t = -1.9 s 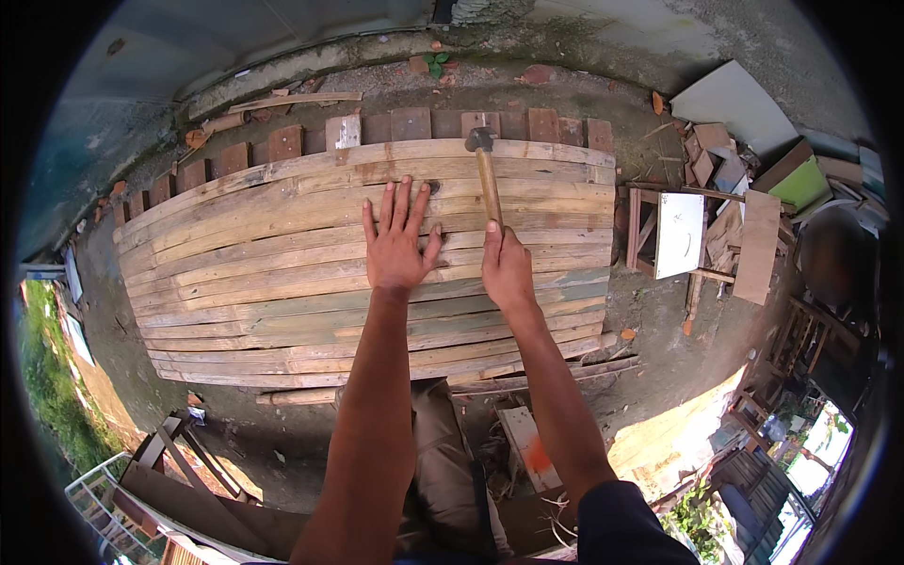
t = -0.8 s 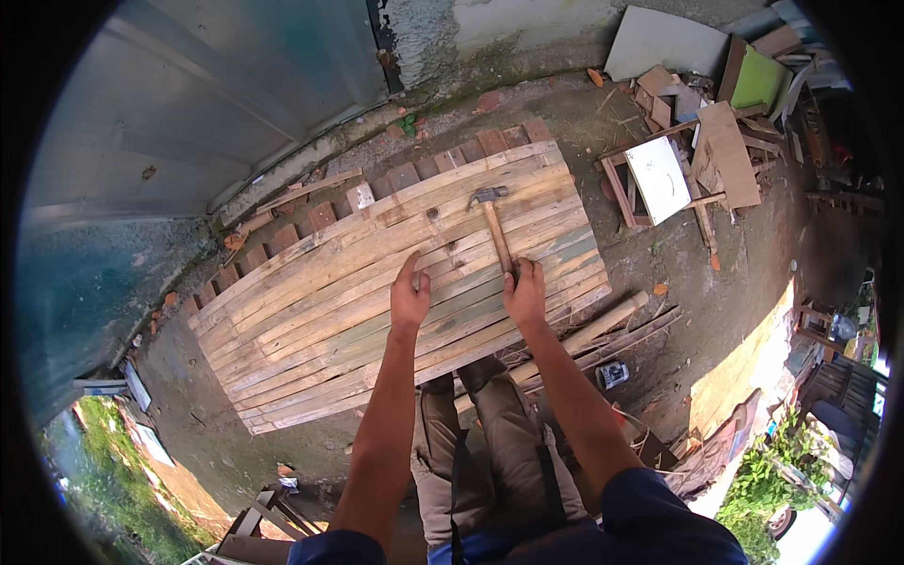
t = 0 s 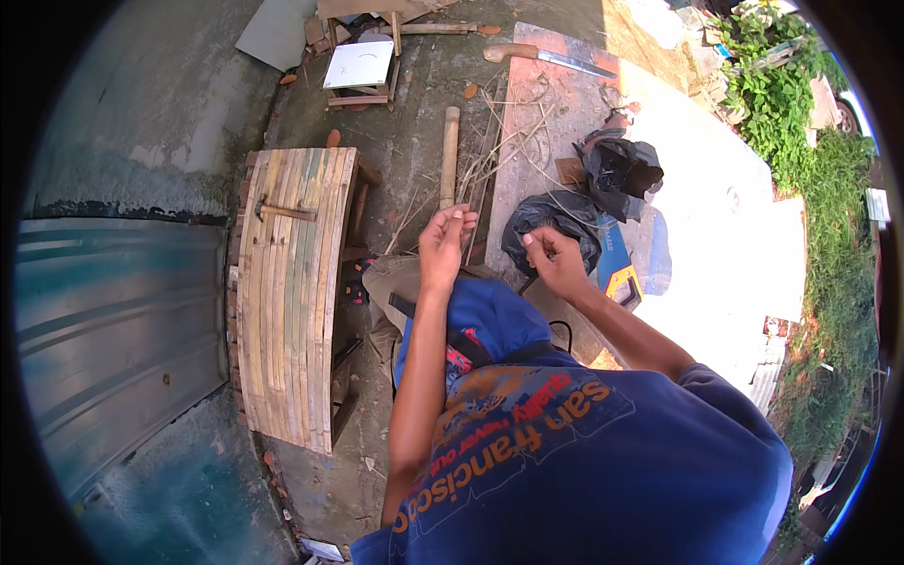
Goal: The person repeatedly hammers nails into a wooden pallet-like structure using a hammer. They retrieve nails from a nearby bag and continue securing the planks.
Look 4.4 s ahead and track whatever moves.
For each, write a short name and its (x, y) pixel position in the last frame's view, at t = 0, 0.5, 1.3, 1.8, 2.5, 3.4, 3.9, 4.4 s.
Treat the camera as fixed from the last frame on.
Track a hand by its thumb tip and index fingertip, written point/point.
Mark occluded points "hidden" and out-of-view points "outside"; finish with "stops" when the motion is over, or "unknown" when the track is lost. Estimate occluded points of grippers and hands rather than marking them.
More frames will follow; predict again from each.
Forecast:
small metal nail: hidden hidden hidden hidden hidden (365, 287) (289, 263) (247, 249)
left hand: (455, 213)/(464, 207) (519, 267)/(517, 253) (511, 263)/(507, 247) (512, 260)/(507, 244) (510, 251)/(506, 237) (358, 284)/(366, 280) (268, 264)/(267, 265) (247, 247)/(248, 250)
right hand: (525, 242)/(526, 247) (546, 252)/(547, 237) (537, 247)/(533, 232) (535, 239)/(533, 233) (539, 230)/(538, 225) (361, 284)/(354, 272) (303, 218)/(295, 198) (304, 217)/(298, 201)

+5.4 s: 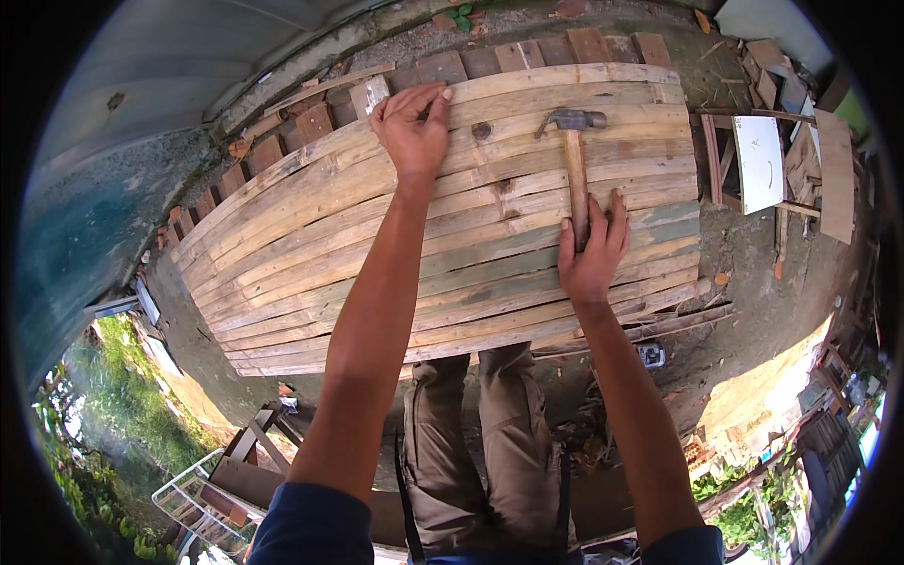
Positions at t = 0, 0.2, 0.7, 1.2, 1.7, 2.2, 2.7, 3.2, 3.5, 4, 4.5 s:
claw hammer with wooden handle: (575, 172) (576, 169) (504, 136) (485, 125) (484, 125) (489, 123) (495, 99) (480, 115) (499, 125) (573, 232) (584, 273)
left hand: (448, 95)/(445, 91) (451, 91)/(446, 86) (454, 94)/(451, 90) (454, 94)/(452, 89) (455, 101)/(445, 87) (439, 140)/(401, 107) (438, 142)/(400, 107) unknown
right hand: (567, 224)/(593, 198) (568, 220)/(593, 194) (521, 206)/(524, 194) (504, 179)/(509, 169) (505, 175)/(510, 166) (508, 173)/(514, 163) (498, 171)/(507, 173) (503, 165)/(515, 174) (508, 179)/(522, 181) (575, 280)/(595, 262) (635, 554)/(665, 551)

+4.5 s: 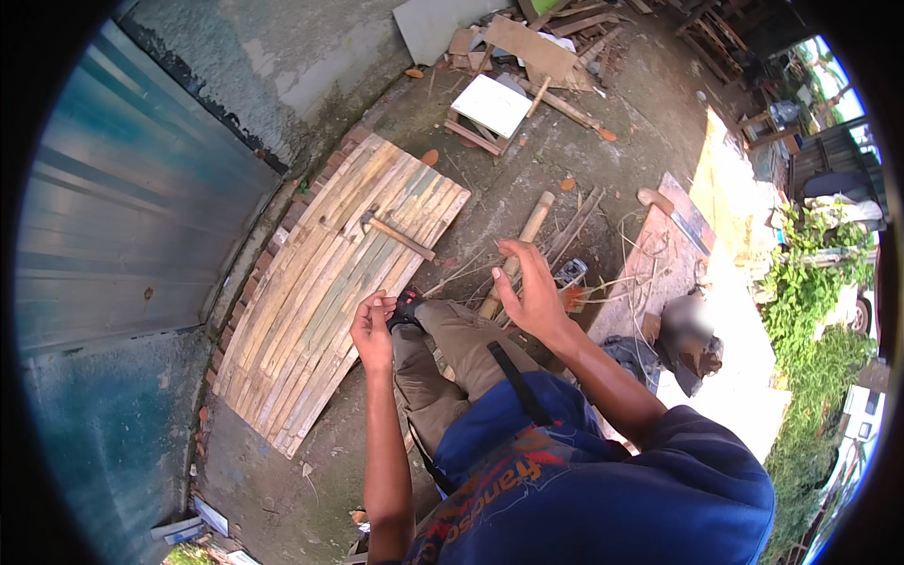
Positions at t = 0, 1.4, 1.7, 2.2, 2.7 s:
left hand: (379, 300)/(386, 293) (584, 379)/(579, 365) (588, 377)/(584, 362) (597, 369)/(606, 353) (587, 382)/(585, 364)
right hand: (503, 275)/(507, 249) (598, 373)/(602, 369) (601, 372)/(605, 369) (609, 361)/(610, 360) (592, 376)/(597, 365)

